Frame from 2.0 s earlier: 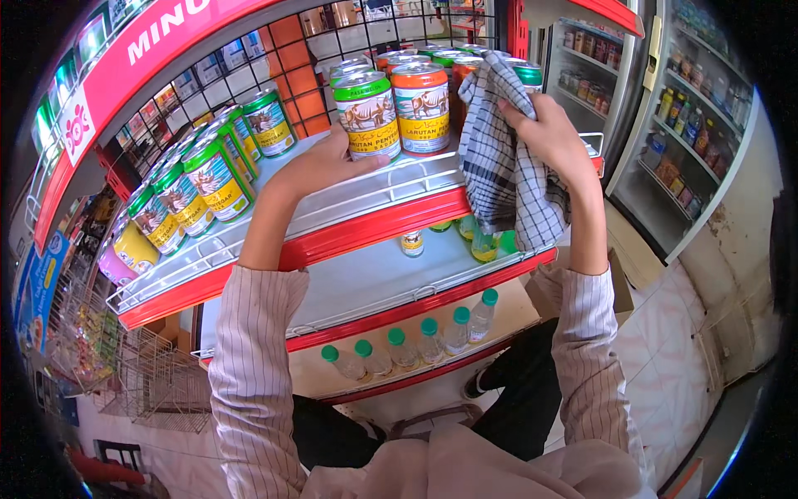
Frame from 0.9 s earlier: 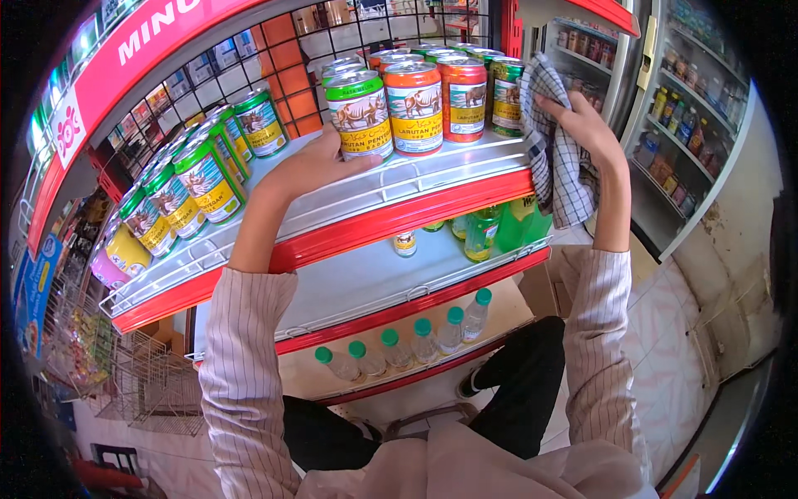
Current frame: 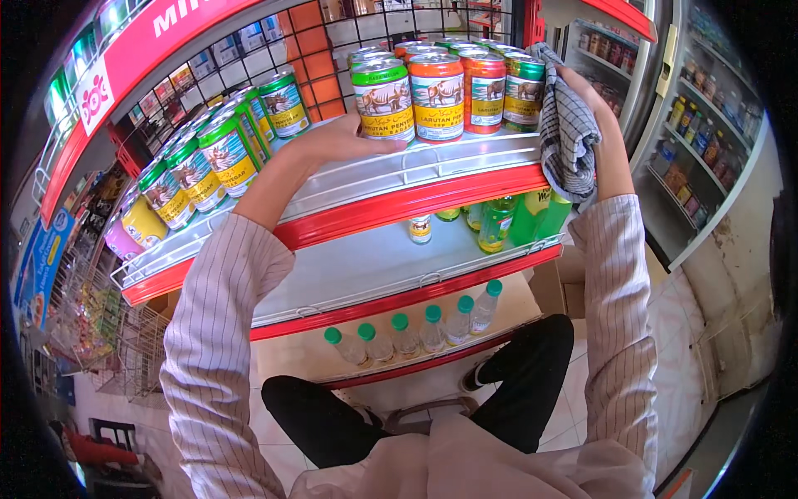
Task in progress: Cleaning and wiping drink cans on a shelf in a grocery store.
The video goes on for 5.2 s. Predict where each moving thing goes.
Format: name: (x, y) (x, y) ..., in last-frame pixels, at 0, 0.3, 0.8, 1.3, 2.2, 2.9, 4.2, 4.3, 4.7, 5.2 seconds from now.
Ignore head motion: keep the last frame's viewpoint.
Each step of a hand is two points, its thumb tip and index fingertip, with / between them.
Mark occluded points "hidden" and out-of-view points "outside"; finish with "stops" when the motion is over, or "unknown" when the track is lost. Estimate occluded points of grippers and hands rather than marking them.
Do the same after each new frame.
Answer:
checkered cloth: (567, 131) (568, 128) (558, 126) (543, 117) (581, 165) (417, 342) (431, 318) (433, 307) (442, 381) (432, 406)
dark green can with yellow label: (284, 105) (284, 105) (284, 105) (291, 105) (316, 71) (371, 344) (362, 257) (344, 242) (309, 73) (323, 95)
left hand: (406, 147)/(390, 118) (406, 147)/(390, 122) (401, 151)/(386, 115) (294, 98)/(279, 74) (328, 98)/(303, 48) (381, 346)/(338, 305) (407, 274)/(314, 224) (378, 246)/(280, 205) (332, 70)/(275, 51) (329, 91)/(293, 80)
right hand: (552, 68)/(534, 72) (550, 64)/(532, 71) (563, 63)/(547, 67) (559, 87)/(568, 92) (621, 135)/(640, 123) (403, 357)/(404, 310) (434, 285)/(420, 266) (446, 295)/(431, 264) (460, 406)/(430, 359) (438, 408)/(425, 397)

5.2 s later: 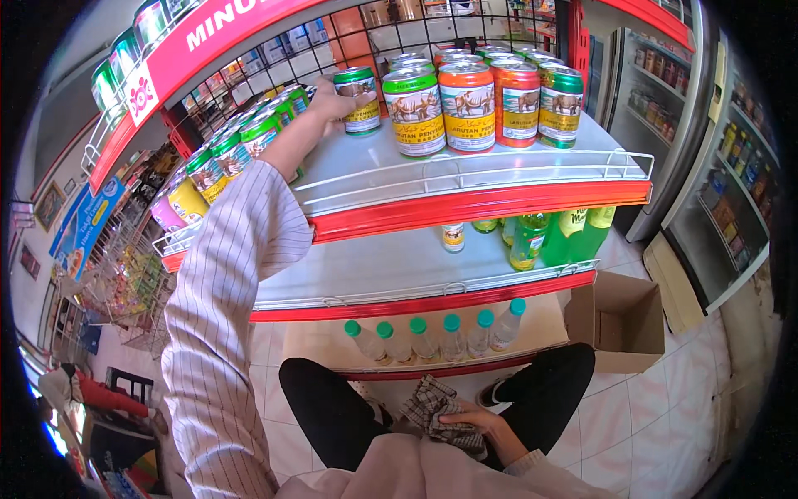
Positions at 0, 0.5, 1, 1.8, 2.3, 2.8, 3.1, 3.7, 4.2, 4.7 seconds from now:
checkered cloth: (439, 414) (440, 409) (441, 406) (440, 408) (491, 367) (416, 340) (393, 368) (404, 321) (413, 375) (431, 407)
light green can with yellow label: (262, 137) (262, 137) (262, 137) (273, 152) (243, 297) (392, 357) (370, 384) (319, 356) (260, 131) (340, 109)
left hand: (370, 95)/(338, 82) (378, 94)/(353, 79) (356, 97)/(337, 88) (294, 156)/(257, 123) (280, 306)/(228, 267) (411, 368)/(395, 340) (389, 376)/(372, 337) (331, 419)/(270, 306) (320, 142)/(251, 98) (362, 105)/(322, 90)
right hand: (443, 417)/(435, 404) (444, 412)/(444, 404) (442, 411)/(440, 402) (444, 411)/(440, 400) (496, 390)/(501, 345) (412, 368)/(417, 319) (402, 392)/(391, 358) (376, 398)/(394, 340) (417, 393)/(417, 355) (429, 410)/(427, 400)

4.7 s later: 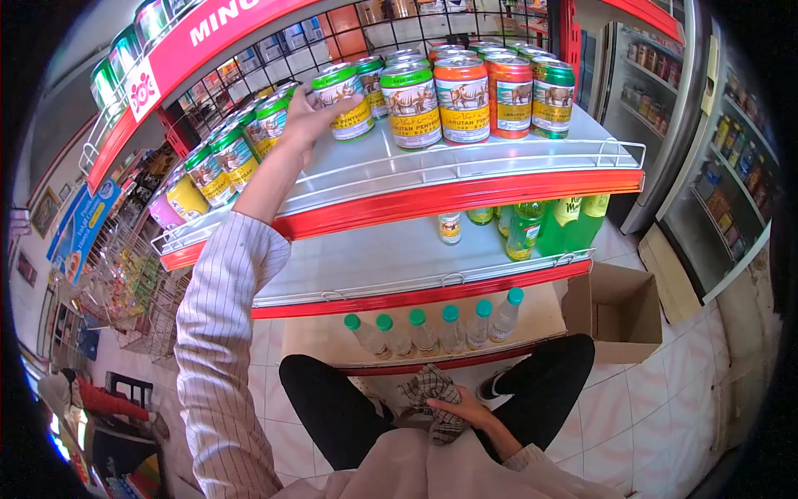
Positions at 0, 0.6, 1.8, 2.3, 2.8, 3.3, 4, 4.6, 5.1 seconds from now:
checkered cloth: (434, 399) (434, 399) (433, 399) (434, 406) (452, 294) (384, 313) (404, 310) (434, 327) (402, 341)
light green can with yellow label: (343, 102) (369, 100) stops
light green can with yellow label: (277, 122) (277, 122) (309, 114) (259, 129) (333, 327) (369, 346) (346, 320) (363, 307) (348, 302)
left hand: (364, 99)/(323, 85) (383, 101)/(354, 81) (321, 132)/(305, 92) (296, 137)/(255, 87) (371, 342)/(300, 304) (398, 358)/(361, 310) (330, 341)/(326, 298) (395, 333)/(324, 293) (356, 331)/(322, 295)
right hand: (432, 402)/(429, 393) (431, 399)/(428, 391) (432, 402)/(430, 395) (428, 406)/(435, 398) (447, 327)/(459, 278) (390, 349)/(385, 308) (398, 358)/(405, 320) (415, 328)/(421, 316) (396, 381)/(389, 350)

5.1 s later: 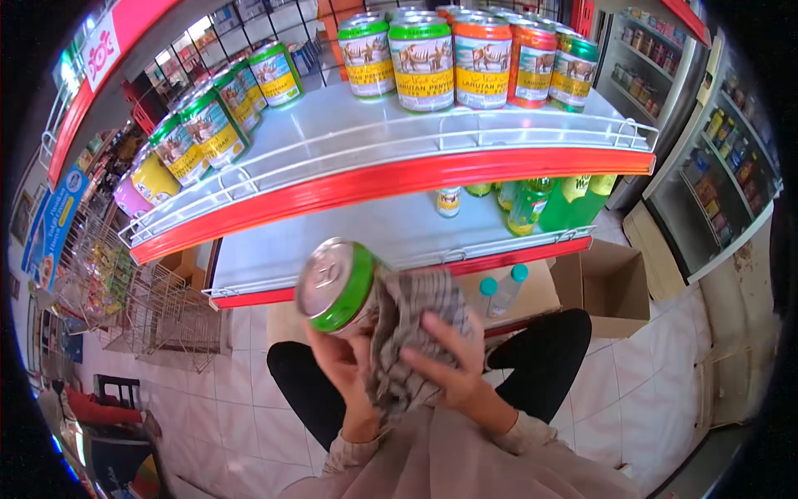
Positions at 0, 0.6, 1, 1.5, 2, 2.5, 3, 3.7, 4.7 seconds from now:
checkered cloth: (415, 334) (427, 348) (426, 360) (429, 359) stops
light green can with yellow label: (349, 293) (309, 33) (338, 61) (346, 74) (340, 78) (359, 74) stops
light green can with yellow label: (276, 74) (276, 74) (276, 74) (276, 74) (276, 74) (276, 74) (279, 75) (285, 74) (255, 83)
left hand: (362, 328)/(314, 286) (311, 33)/outside (341, 57)/(316, 32) (337, 67)/(324, 53) (331, 94)/(323, 77) (360, 99)/(343, 86) (294, 83)/(280, 52) (284, 75)/(275, 42) (309, 73)/(235, 53)
right hand: (410, 379)/(402, 347) (437, 376)/(432, 344) (437, 381)/(431, 353) (437, 376)/(435, 350) stops

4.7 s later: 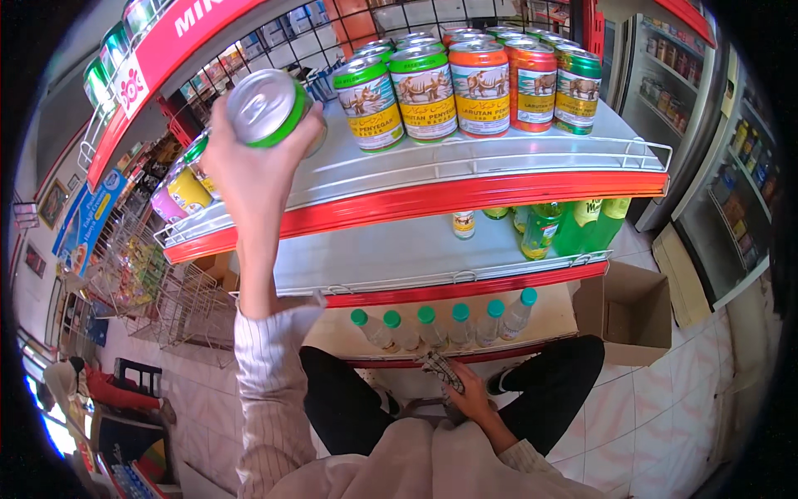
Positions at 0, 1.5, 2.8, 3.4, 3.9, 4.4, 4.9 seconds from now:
checkered cloth: (443, 377) (372, 374) (432, 370) (401, 367) (440, 361) (458, 373) (458, 377)
light green can with yellow label: (274, 115) (345, 397) (360, 379) (347, 375) (319, 343) (262, 109) (318, 98)
left hand: (317, 109)/(254, 89) (326, 368)/(350, 342) (397, 443)/(318, 347) (363, 388)/(331, 323) (348, 378)/(280, 291) (295, 98)/(263, 77) (326, 79)/(306, 77)
right hand: (446, 387)/(451, 365) (407, 432)/(383, 376) (409, 380)/(419, 349) (385, 416)/(392, 348) (410, 369)/(430, 342) (448, 380)/(456, 374) (451, 374)/(470, 388)

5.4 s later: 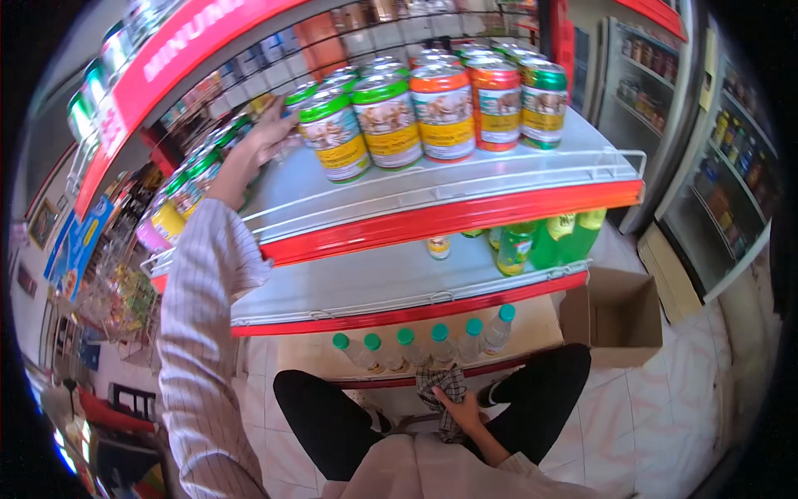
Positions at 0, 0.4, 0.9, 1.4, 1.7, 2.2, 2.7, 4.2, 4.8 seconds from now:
checkered cloth: (441, 393) (440, 393) (433, 395) (443, 396) (447, 394) (443, 392) (340, 352) (414, 367) (426, 356)
green can with yellow label: (208, 192) (208, 192) (208, 192) (215, 187) (209, 188) (158, 198) hidden (307, 391) (185, 262)
left hand: (305, 115)/(291, 96) (292, 118)/(289, 100) (164, 157)/(143, 139) (208, 175)/(179, 158) (218, 179)/(184, 153) (213, 188)/(157, 167) (364, 374)/(326, 329) (323, 439)/(255, 340) (280, 268)/(196, 220)
right hand: (435, 392)/(456, 405) (433, 391)/(441, 402) (429, 394)/(434, 396) (434, 393)/(441, 399) (437, 393)/(444, 397) (434, 398)/(451, 404) (382, 375)/(363, 342) (367, 406)/(400, 356) (406, 384)/(438, 326)

